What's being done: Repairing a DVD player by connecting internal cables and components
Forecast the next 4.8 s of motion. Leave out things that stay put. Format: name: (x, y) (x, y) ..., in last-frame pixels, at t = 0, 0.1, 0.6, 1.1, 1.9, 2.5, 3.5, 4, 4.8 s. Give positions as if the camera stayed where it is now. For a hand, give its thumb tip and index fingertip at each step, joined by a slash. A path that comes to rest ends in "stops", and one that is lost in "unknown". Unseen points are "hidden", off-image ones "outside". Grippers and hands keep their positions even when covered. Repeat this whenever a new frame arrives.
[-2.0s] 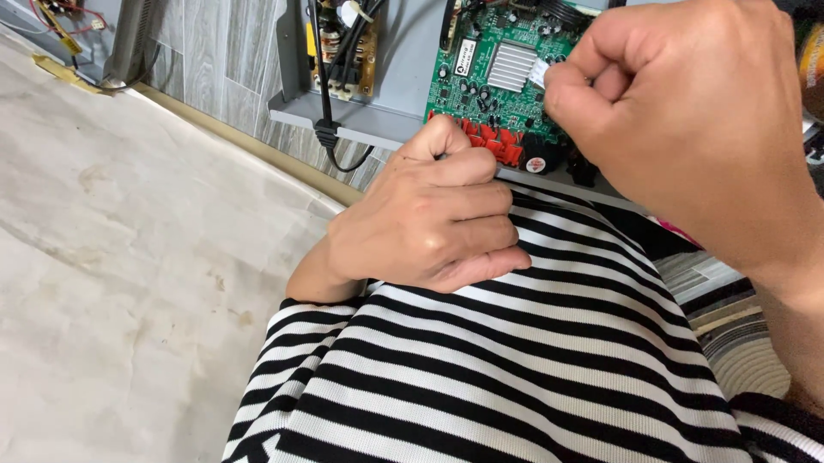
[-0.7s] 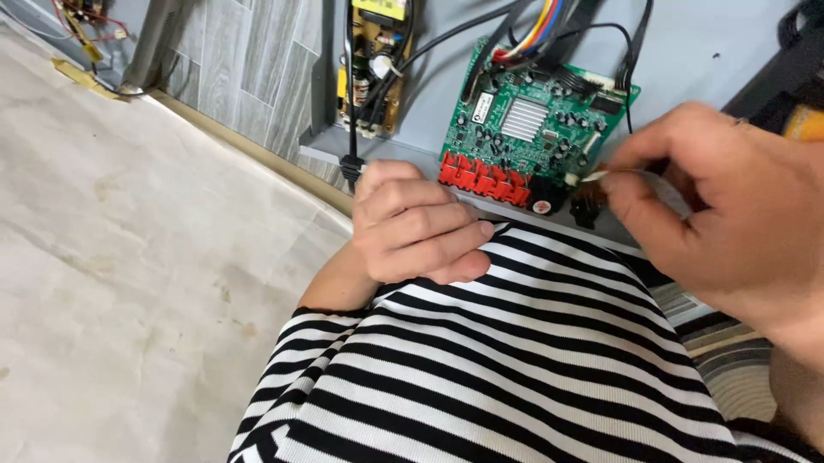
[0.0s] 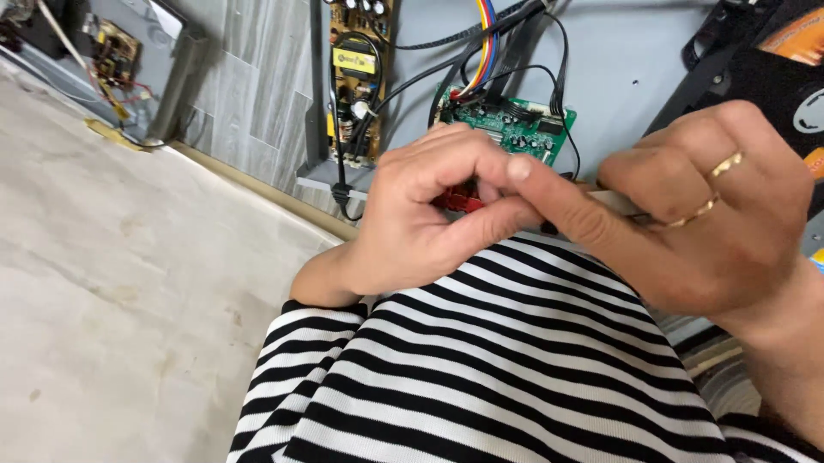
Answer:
open gray DVD player chassis: (612, 64) (612, 64) (625, 21) (635, 4) outside outside (605, 7) (599, 22) (596, 21)
white flat ribbon cable: (615, 202) (549, 199) (625, 169) (734, 151) (799, 129) (781, 149) (714, 119) stops
left hand: (531, 218)/(517, 203) (538, 209)/(522, 203) (504, 210)/(501, 186) (494, 192)/(503, 164) (494, 186)/(506, 146) (530, 209)/(535, 184) (489, 156)/(488, 163) (486, 162)/(481, 172) (483, 166)/(491, 169)
right hand: (563, 142)/(520, 156) (558, 169)/(532, 152) (591, 165)/(581, 164) (554, 185)/(554, 178) (563, 175)/(570, 169) (562, 174)/(557, 174) (539, 153)/(521, 137) (557, 158)/(546, 149) (516, 161)/(518, 146)

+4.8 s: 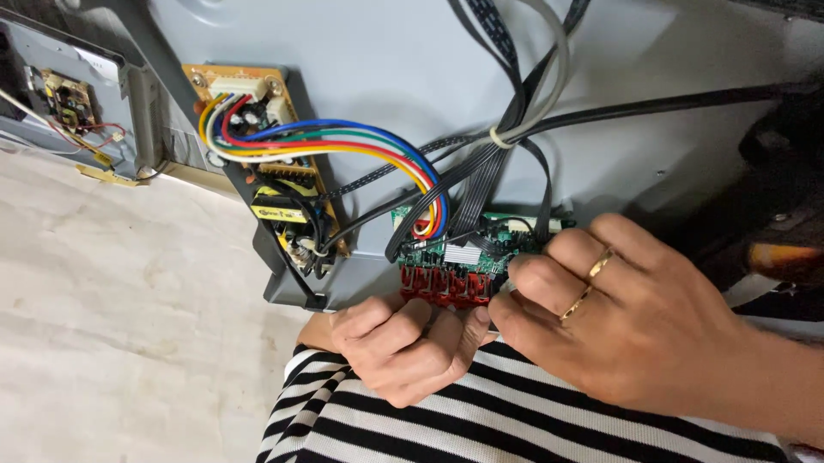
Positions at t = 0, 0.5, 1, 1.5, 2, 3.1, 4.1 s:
open gray DVD player chassis: (592, 135) (582, 157) (577, 162) (585, 158) (636, 203) (616, 147) (611, 167)
white flat ribbon cable: (744, 293) (746, 297) (744, 296) (747, 294) hidden (800, 304) (801, 296)
left hand: (475, 306)/(484, 309) (479, 298)/(478, 310) (476, 307)/(485, 310) (481, 309)/(480, 310) (508, 333)/(491, 321) (503, 324)/(493, 313) (507, 325)/(494, 310)
right hand: (509, 312)/(509, 297) (502, 293)/(499, 278) (510, 287)/(499, 282) (504, 291)/(483, 279) (620, 359)/(581, 344) (565, 316)/(500, 253) (534, 315)/(493, 293)

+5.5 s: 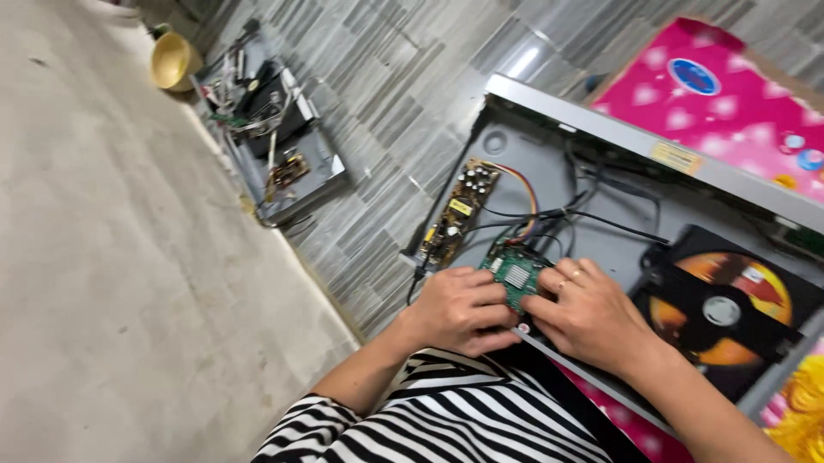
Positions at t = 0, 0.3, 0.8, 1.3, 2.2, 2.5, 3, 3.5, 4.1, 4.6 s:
open gray DVD player chassis: (612, 244) (604, 243) (604, 224) (607, 224) (607, 224) (613, 208) (606, 205) stops
left hand: (521, 336)/(505, 322) (521, 332)/(501, 320) (524, 314)/(517, 304) (343, 189)/(321, 184) (394, 224)/(401, 226) (531, 321)/(518, 307) (530, 316)/(515, 304) stops
right hand: (526, 310)/(541, 310) (520, 303)/(536, 310) (544, 295)/(532, 286) (549, 307)/(538, 297) (558, 293)/(544, 280) (554, 296)/(544, 276) (552, 289)/(544, 278) (550, 287)/(541, 280) (545, 293)/(542, 284) (545, 293)/(543, 286)

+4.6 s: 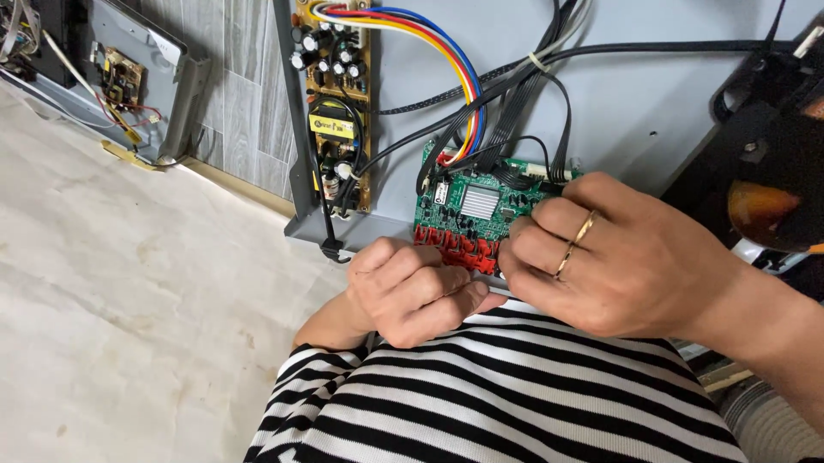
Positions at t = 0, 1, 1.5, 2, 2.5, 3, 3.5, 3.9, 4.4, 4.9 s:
open gray DVD player chassis: (612, 96) (611, 97) (604, 100) (584, 119) (575, 123) (588, 108) (596, 105) (635, 114) (684, 261) (604, 138)
white flat ribbon cable: (747, 251) (745, 251) (743, 250) hidden hidden hidden hidden (548, 242) (625, 260) (625, 260)
left hand: (501, 285)/(480, 279) (498, 287)/(478, 278) (498, 285)/(477, 278) (489, 290)/(446, 304) (485, 301)/(462, 295) (486, 292)/(460, 290) (489, 290)/(465, 284) (495, 297)/(478, 290) (462, 263)/(430, 254) (276, 48)/outside
right hand: (519, 256)/(513, 246) (518, 251)/(506, 246) (517, 247)/(503, 246) (505, 258)/(508, 255) (518, 268)/(494, 253) (505, 260)/(487, 258) (517, 265)/(480, 236) (617, 296)/(589, 283) outside (769, 270)/outside

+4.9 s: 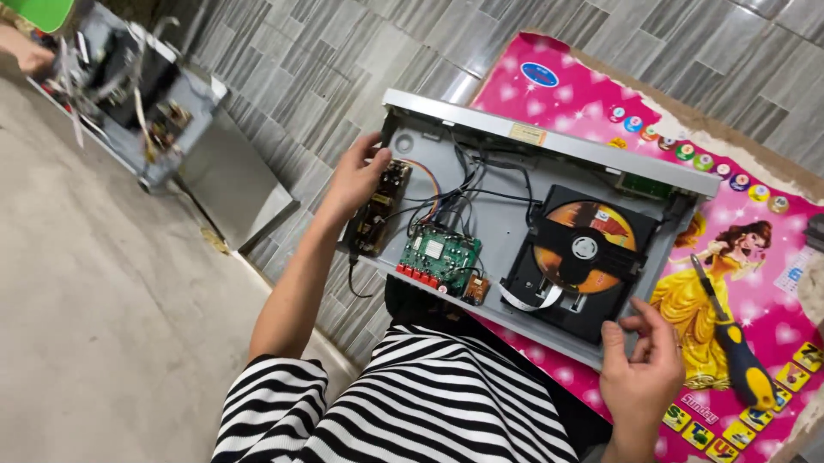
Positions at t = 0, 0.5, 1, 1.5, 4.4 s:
open gray DVD player chassis: (509, 212) (523, 217) (524, 205) (509, 200) (508, 207)
blue and yellow screwdriver: (731, 341) (731, 341) (731, 341) (731, 341) (770, 302)
left hand: (386, 154)/(380, 137) (413, 125)/(407, 112) (425, 121)/(416, 95) (425, 121)/(423, 86) (534, 228)/(544, 203)
right hand: (610, 328)/(637, 302) (609, 344)/(627, 323) (608, 345)/(625, 328) (710, 359)/(739, 355) (806, 344)/outside

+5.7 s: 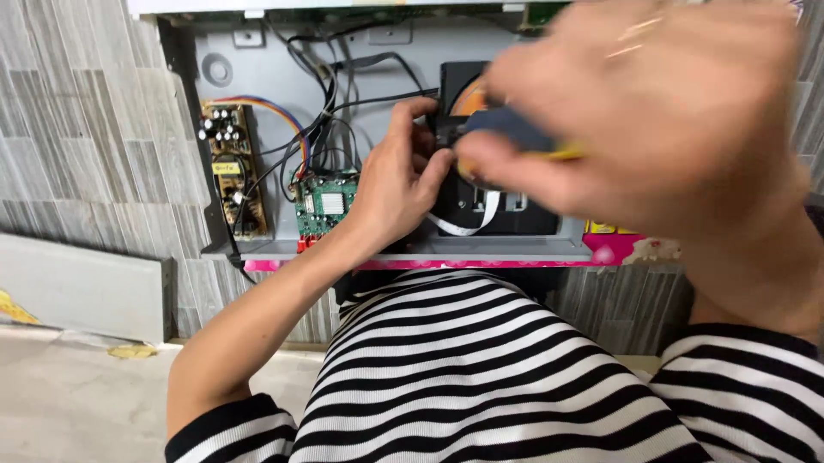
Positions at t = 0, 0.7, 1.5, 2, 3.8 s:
white flat ribbon cable: (463, 230) (500, 217) (404, 262) (303, 310) (539, 2)
black disc drive with orange disc: (483, 180) (515, 136) (199, 180) (336, 179) (500, 172)
blue and yellow screwdriver: (502, 131) (710, 232) (692, 182) (663, 139) (663, 139)
left hand: (441, 160)/(429, 106) (463, 147)/(447, 77) (193, 179)/(186, 38) (306, 131)/(374, 105) (473, 176)/(434, 109)
right hand: (482, 109)/(526, 86) (772, 206)/(775, 188) (691, 213)/(730, 214) (627, 182)/(634, 144) (538, 54)/(522, 54)

